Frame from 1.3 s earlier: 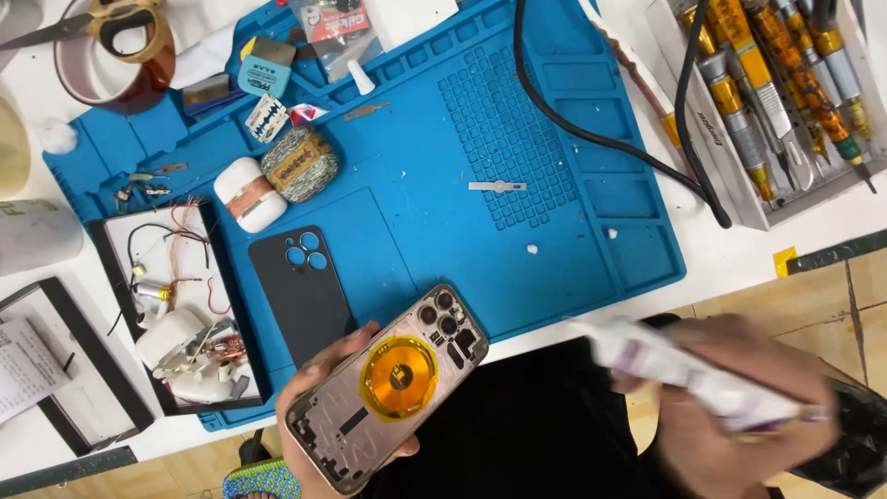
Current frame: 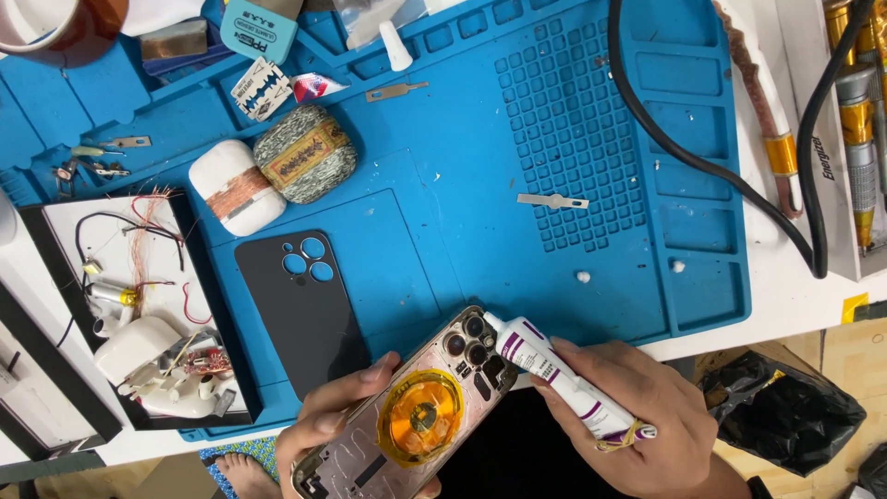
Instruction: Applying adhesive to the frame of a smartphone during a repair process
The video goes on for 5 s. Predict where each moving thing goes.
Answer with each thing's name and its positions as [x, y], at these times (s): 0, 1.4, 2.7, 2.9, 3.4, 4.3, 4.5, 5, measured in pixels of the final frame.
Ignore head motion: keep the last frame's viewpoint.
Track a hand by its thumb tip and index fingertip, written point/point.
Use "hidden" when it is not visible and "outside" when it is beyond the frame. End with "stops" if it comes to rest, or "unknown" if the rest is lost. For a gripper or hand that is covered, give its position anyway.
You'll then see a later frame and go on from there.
smartphone with exposed back and orange coil: [406, 423] [404, 422] [428, 443] [432, 444] [430, 441] [425, 373] [432, 347] [413, 432]
white and purple adhesive tube: [565, 380] [568, 412] [593, 437] [596, 438] [596, 440] outside outside outside
left hand: [424, 478]/[337, 408] [423, 483]/[333, 408] outside/[362, 474] outside/[372, 482] outside/[365, 478] [479, 412]/outside [480, 388]/[323, 472] outside
right hand: [533, 393]/[568, 341] [540, 418]/[576, 381] [566, 427]/[595, 395] [568, 430]/[598, 398] [570, 434]/[598, 397] outside outside outside

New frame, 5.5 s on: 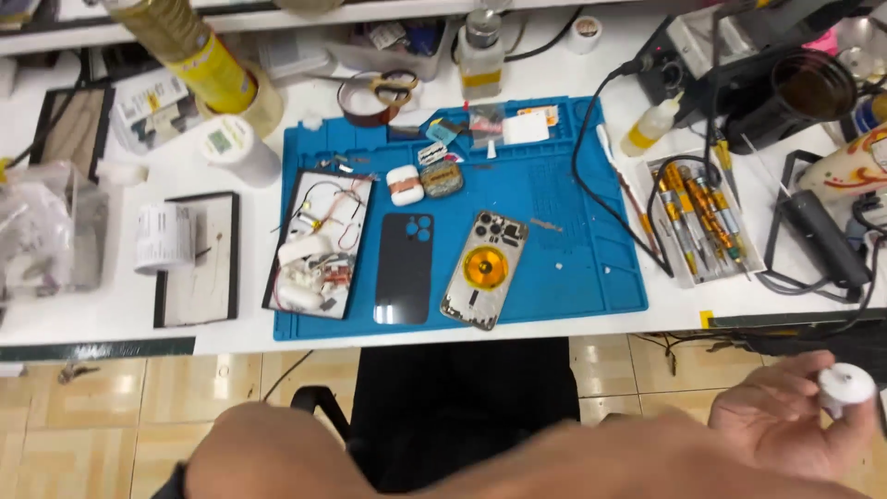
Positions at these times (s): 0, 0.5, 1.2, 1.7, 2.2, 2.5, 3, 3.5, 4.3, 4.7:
white and purple adhesive tube: [845, 385] [772, 334] [629, 305] [633, 332] [635, 333] [640, 331] [640, 333] [639, 334] [641, 331] [678, 350]
small white conical tube cap: [491, 150] [511, 205] [564, 348] [562, 375] [565, 371] [565, 365] hidden hidden hidden hidden
left hand: [733, 450]/[822, 386] [478, 155]/[499, 153] [576, 361]/[571, 335] [554, 393]/[558, 362] [560, 390]/[561, 361] [557, 381]/[562, 351] [558, 387]/[563, 361] [561, 388]/[566, 362] [564, 381]/[570, 352] [565, 348]/[570, 325]
right hand: [865, 392]/[826, 367] [800, 329]/[765, 313] [645, 287]/[611, 278] [651, 319]/[612, 306] [652, 318]/[614, 303] [658, 319]/[619, 309] [656, 321]/[617, 307] [654, 322]/[615, 309] [659, 319]/[619, 311] [689, 340]/[651, 320]

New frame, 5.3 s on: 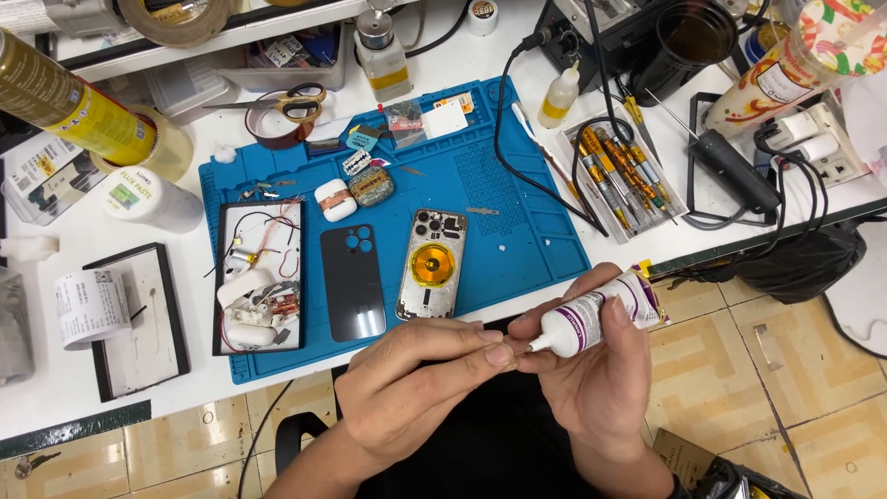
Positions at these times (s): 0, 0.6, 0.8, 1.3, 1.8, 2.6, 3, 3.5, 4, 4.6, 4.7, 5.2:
white and purple adhesive tube: [596, 315] [589, 316] [589, 316] [590, 316] [605, 322] [565, 330] [509, 318] [499, 308] [462, 58] [377, 60] stops
small white conical tube cap: hidden hidden hidden hidden hidden [488, 344] [491, 345] [495, 347] [452, 77] [375, 90] stops
left hand: [505, 373]/[502, 346] [502, 375]/[500, 352] [499, 379]/[499, 351] [501, 380]/[497, 353] [506, 371]/[501, 347] [503, 372]/[506, 354] [496, 391]/[497, 374] [450, 390]/[483, 390] outside [221, 147]/[183, 103] [233, 158]/[191, 110] [240, 164]/[173, 102]
right hand: [611, 306]/[577, 275] [605, 305]/[571, 280] [606, 306]/[572, 281] [607, 305]/[568, 300] [614, 313]/[584, 303] [566, 322]/[538, 308] [516, 303]/[485, 308] [511, 281]/[493, 283] [455, 22]/[468, 69] [386, 282]/[461, 212] [380, 278]/[455, 210] [406, 273]/[462, 199]

